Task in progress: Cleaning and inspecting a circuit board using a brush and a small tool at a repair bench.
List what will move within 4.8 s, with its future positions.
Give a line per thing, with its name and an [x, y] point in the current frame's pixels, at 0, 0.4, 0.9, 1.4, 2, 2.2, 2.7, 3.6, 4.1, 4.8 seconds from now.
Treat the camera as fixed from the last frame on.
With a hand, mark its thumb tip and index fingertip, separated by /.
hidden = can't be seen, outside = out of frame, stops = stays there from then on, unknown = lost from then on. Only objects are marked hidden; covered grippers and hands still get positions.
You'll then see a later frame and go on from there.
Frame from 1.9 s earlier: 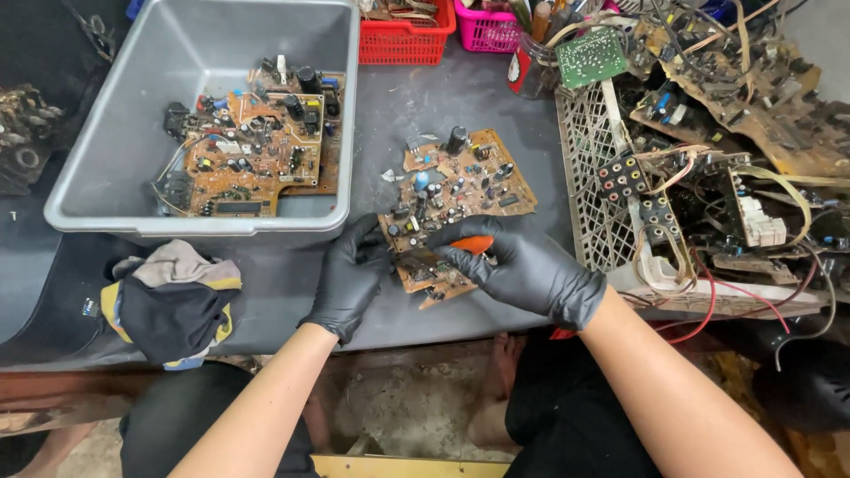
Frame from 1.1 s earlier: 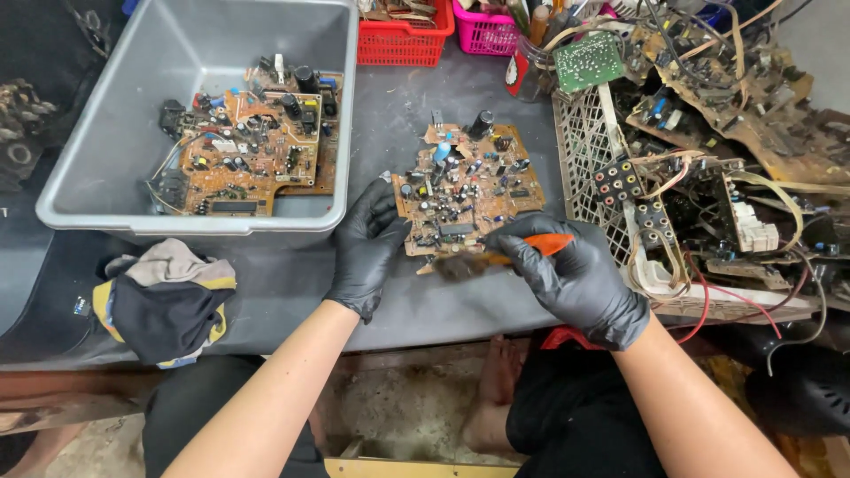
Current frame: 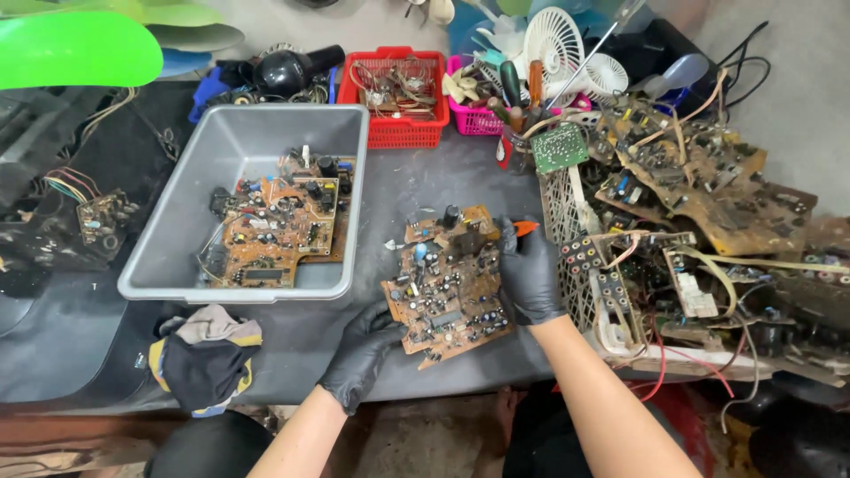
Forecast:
brown circuit board with blue disc capacitor: [448, 285] [446, 288] [434, 300] [415, 335] [408, 336] [406, 338] [405, 337] [398, 342] stops
orange-handled brush: [494, 235] [494, 217] [496, 224] [503, 210] [466, 267] [483, 247] [489, 232] [495, 261] [486, 252] [456, 285]
left hand: [407, 331]/[403, 303] [410, 335]/[402, 316] [396, 339]/[384, 311] [367, 380]/[359, 344] [358, 379]/[351, 345] [355, 382]/[349, 348] [350, 383]/[345, 352] [337, 384]/[334, 354] stops
right hand: [505, 226]/[504, 224] [499, 209]/[492, 205] [513, 208]/[502, 208] [522, 204]/[513, 204] [473, 263]/[464, 261] [504, 237]/[490, 239] [500, 222]/[496, 219] [508, 246]/[498, 248] [499, 243]/[494, 242] [466, 293]/[454, 279]

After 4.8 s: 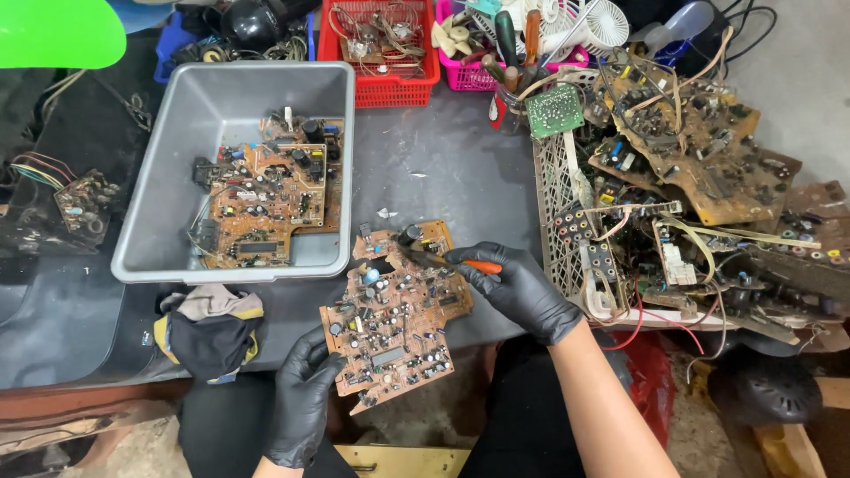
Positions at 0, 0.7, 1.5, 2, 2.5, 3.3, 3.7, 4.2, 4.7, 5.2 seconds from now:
orange-handled brush: [453, 263] [472, 266] [492, 240] [460, 235] [463, 226] [480, 215] [475, 219] [478, 242] [491, 240] [494, 236]
left hand: [340, 356]/[335, 327] [341, 356]/[335, 328] [339, 357]/[336, 331] [344, 361]/[337, 334] [343, 363]/[336, 334] [335, 354]/[330, 324] [330, 350]/[325, 325] [332, 349]/[332, 339] [330, 348]/[332, 343] [336, 336]/[341, 326]
right hand: [462, 271]/[451, 257] [478, 275]/[467, 260] [502, 240]/[494, 229] [464, 224]/[460, 220] [473, 212]/[467, 213] [494, 205]/[484, 202] [485, 208]/[477, 207] [487, 228]/[478, 229] [503, 226]/[493, 230] [507, 223]/[502, 224]

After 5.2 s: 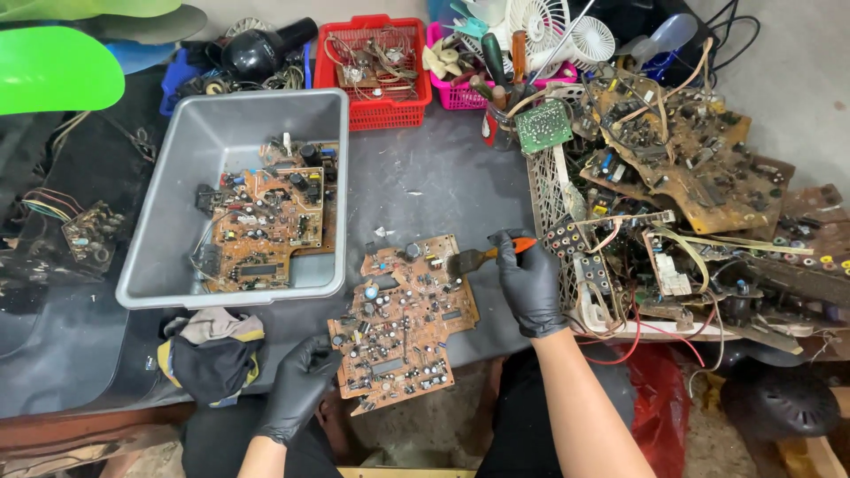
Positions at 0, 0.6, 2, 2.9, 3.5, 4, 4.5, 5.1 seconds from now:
orange-handled brush: [490, 252] [489, 255] [508, 308] [487, 323] [468, 334] [508, 313] stops
right hand: [503, 239]/[498, 239] [499, 240]/[495, 243] [526, 294]/[520, 296] [499, 308]/[495, 312] [483, 318]/[476, 320] [524, 301]/[519, 303] [529, 301]/[525, 299] [519, 301]/[517, 298]

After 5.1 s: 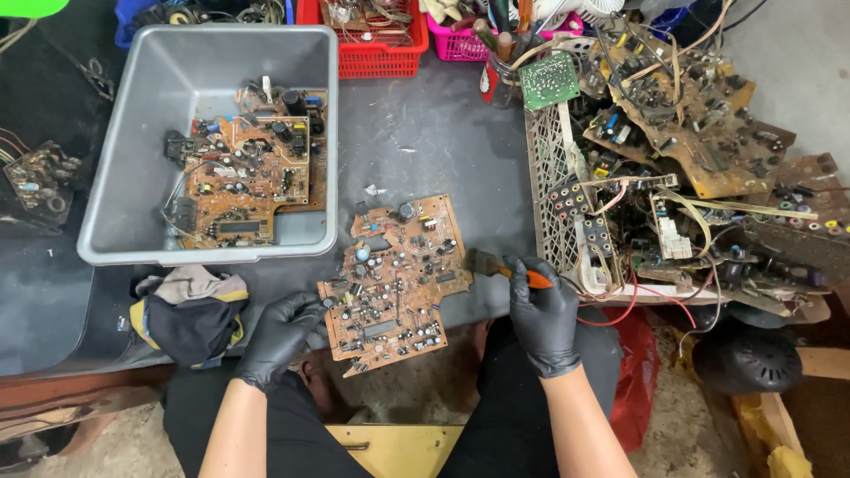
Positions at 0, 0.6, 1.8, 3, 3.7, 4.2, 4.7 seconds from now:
brown circuit board with blue disc capacitor: [394, 284] [395, 284] [396, 283] [395, 287] [417, 271] [423, 263] [425, 264]
orange-handled brush: [507, 271] [481, 299] [472, 305] [492, 319] [508, 298] [497, 285] [494, 286]
left hand: [318, 307]/[324, 299] [315, 305]/[326, 301] [317, 306]/[327, 306] [322, 311]/[328, 302] [341, 294]/[351, 287] [349, 279]/[359, 271] [349, 278]/[359, 271]
right hand: [519, 261]/[517, 258] [483, 288]/[482, 283] [474, 299]/[468, 293] [503, 314]/[487, 310] [523, 305]/[517, 291] [497, 281]/[498, 272] [495, 284]/[496, 278]

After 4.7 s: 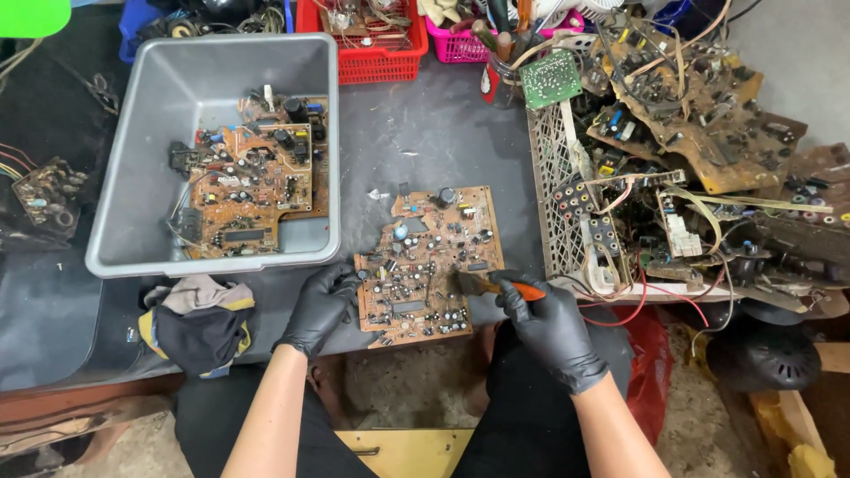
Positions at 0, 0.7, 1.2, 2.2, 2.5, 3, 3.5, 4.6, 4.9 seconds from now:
orange-handled brush: [498, 288] [502, 276] [483, 274] [505, 282] [511, 280] [472, 263] [478, 266] [495, 284] [495, 283]
right hand: [499, 286]/[500, 280] [508, 274]/[506, 263] [484, 274]/[481, 264] [506, 269]/[507, 271] [512, 266]/[511, 268] [470, 261]/[466, 253] [481, 254]/[476, 250] [498, 269]/[499, 270] [505, 269]/[497, 275]

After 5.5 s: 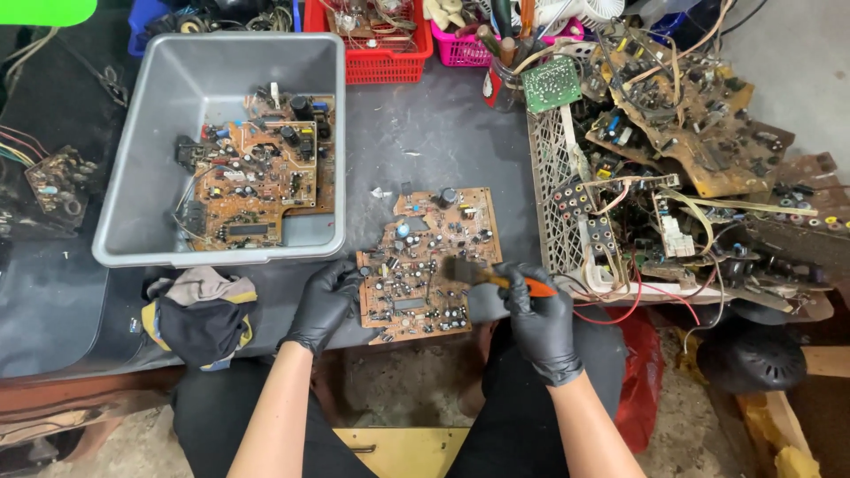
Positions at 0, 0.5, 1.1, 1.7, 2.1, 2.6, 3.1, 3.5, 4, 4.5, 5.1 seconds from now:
orange-handled brush: [498, 279] [486, 279] [482, 279] [469, 291] [484, 279] [481, 292] [490, 305] [502, 302] [509, 290] [494, 301] [498, 282]
right hand: [512, 268]/[501, 268] [491, 266]/[492, 266] [490, 265]/[485, 266] [473, 273]/[465, 276] [489, 271]/[487, 270] [489, 279]/[485, 281] [490, 308]/[479, 296] [507, 309]/[497, 295] [513, 292]/[501, 279] [495, 303]/[487, 289] [493, 282]/[487, 268]

